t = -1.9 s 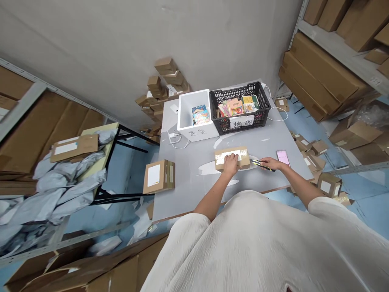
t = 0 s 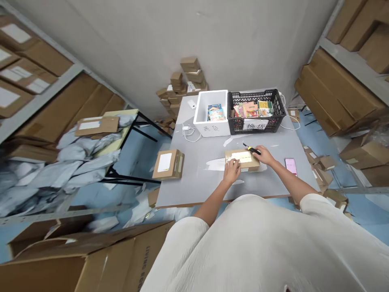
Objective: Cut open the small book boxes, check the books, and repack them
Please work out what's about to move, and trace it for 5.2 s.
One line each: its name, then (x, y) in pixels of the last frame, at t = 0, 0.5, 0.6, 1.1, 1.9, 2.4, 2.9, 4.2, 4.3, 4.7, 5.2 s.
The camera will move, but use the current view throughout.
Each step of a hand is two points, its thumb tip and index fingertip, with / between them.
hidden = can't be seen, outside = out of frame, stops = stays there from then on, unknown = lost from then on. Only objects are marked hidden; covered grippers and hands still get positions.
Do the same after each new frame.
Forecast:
black and yellow utility knife: (253, 150) (253, 152) (252, 155) (260, 155) (260, 162) (261, 157) (261, 159) (262, 164) (261, 164) (260, 162) (266, 156)
left hand: (239, 167)/(240, 161) (237, 165)/(238, 158) (238, 162)/(238, 155) (254, 159)/(244, 149) (242, 168)/(246, 159) (241, 170)/(246, 160) (241, 170)/(245, 161) (241, 160)/(243, 149) (241, 159)/(242, 149) (241, 159)/(242, 151) (242, 161)/(243, 152)
right hand: (253, 153)/(253, 150) (253, 156)/(254, 155) (253, 159)/(254, 157) (259, 157)/(260, 156) (259, 160)/(259, 164) (262, 157)/(260, 157) (259, 163)/(261, 164) (261, 166)/(258, 161) (261, 166)/(258, 161) (261, 164)/(258, 159) (266, 159)/(265, 154)

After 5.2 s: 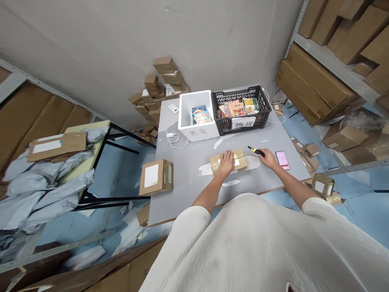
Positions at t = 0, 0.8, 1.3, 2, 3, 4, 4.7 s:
black and yellow utility knife: (258, 152) (250, 151) (255, 156) (253, 151) (234, 156) (232, 156) (236, 154)
left hand: (235, 160)/(235, 152) (225, 167)/(216, 159) (225, 166)/(222, 160) (222, 162)/(217, 161) (223, 172)/(226, 163) (224, 172)/(227, 164) (225, 169)/(227, 163)
right hand: (258, 155)/(257, 150) (249, 155)/(249, 152) (254, 159)/(255, 158) (252, 155)/(253, 153) (232, 158)/(232, 159) (229, 157)/(231, 159) (234, 157)/(236, 158)

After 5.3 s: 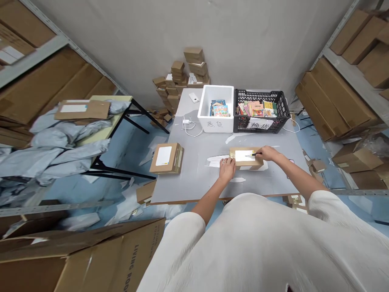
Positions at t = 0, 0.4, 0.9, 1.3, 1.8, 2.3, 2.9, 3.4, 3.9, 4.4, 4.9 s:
black and yellow utility knife: (256, 154) (273, 153) (276, 158) (272, 157) (266, 154) (275, 162) (270, 161) (269, 159) (270, 153) (252, 148) (258, 157)
left hand: (234, 164)/(236, 159) (233, 165)/(235, 159) (249, 165)/(250, 157) (250, 166)/(251, 156) (250, 167)/(251, 158) (251, 166)/(251, 155) (248, 157)/(250, 149) (250, 156)/(251, 148) (249, 159)/(248, 151) (238, 168)/(240, 164) (243, 158)/(241, 151)
right hand: (257, 155)/(258, 157) (272, 155)/(272, 156) (278, 158)/(279, 162) (273, 160)/(273, 160) (268, 156)/(267, 156) (272, 162)/(275, 165) (271, 163)/(267, 158) (269, 162)/(266, 157) (270, 157)/(269, 153) (253, 151)/(252, 149) (256, 161)/(257, 159)

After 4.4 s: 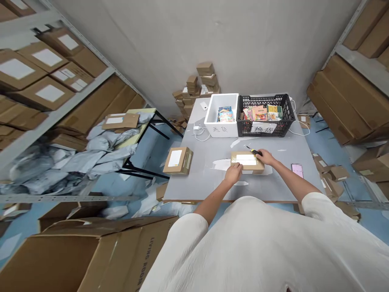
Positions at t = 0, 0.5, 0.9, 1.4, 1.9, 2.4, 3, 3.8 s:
black and yellow utility knife: (255, 152) (260, 161) (267, 161) (269, 162) (270, 161) (268, 163) (274, 165) (268, 166)
left hand: (239, 171)/(242, 168) (245, 162)/(244, 155) (260, 163)/(251, 150) (248, 169)/(254, 156) (246, 169)/(253, 161) (246, 170)/(253, 161) (248, 158)/(252, 151) (250, 161)/(254, 153)
right hand: (256, 155)/(256, 153) (258, 165)/(260, 163) (264, 161)/(267, 160) (269, 161)/(268, 164) (272, 161)/(270, 161) (267, 165)/(269, 167) (272, 164)/(272, 165) (268, 168)/(266, 163)

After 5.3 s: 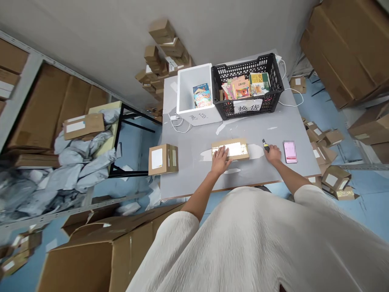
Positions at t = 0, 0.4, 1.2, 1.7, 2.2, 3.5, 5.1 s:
small book in translucent white sleeve: hidden hidden hidden (198, 169) (198, 169) (198, 169) (220, 155)
left hand: (231, 159)/(229, 149) (232, 158)/(230, 148) (222, 156)/(211, 143) (221, 157)/(216, 145) (220, 157)/(219, 148) (220, 163)/(215, 148) (223, 165)/(219, 141)
right hand: (265, 150)/(268, 148) (248, 150)/(248, 143) (247, 151)/(246, 140) (238, 143)/(241, 133) unknown

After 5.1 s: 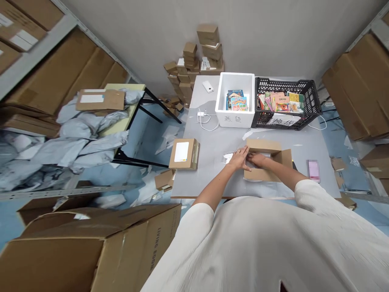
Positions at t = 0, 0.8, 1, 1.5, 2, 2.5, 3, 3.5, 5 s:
small cardboard box with white label: (264, 161) (263, 161) (263, 161) (262, 162) (260, 159) (259, 159) (260, 158) (261, 159) (230, 143)
small book in translucent white sleeve: (263, 160) (265, 159) (265, 159) (263, 160) (317, 136) (297, 158) (294, 159) stops
left hand: (251, 171)/(249, 147) (251, 172)/(249, 147) (251, 171)/(249, 147) (249, 170)/(249, 146) (247, 169)/(248, 145) (245, 169)/(247, 146) (248, 169)/(248, 147) (248, 164)/(241, 147) (217, 151)/(216, 143)
right hand: (250, 164)/(247, 161) (254, 163)/(251, 165) (254, 163)/(252, 164) (266, 156)/(264, 156) (309, 141)/(309, 141) (294, 160)/(294, 159) (291, 159)/(290, 157) (278, 157)/(275, 159) (246, 150)/(246, 140)

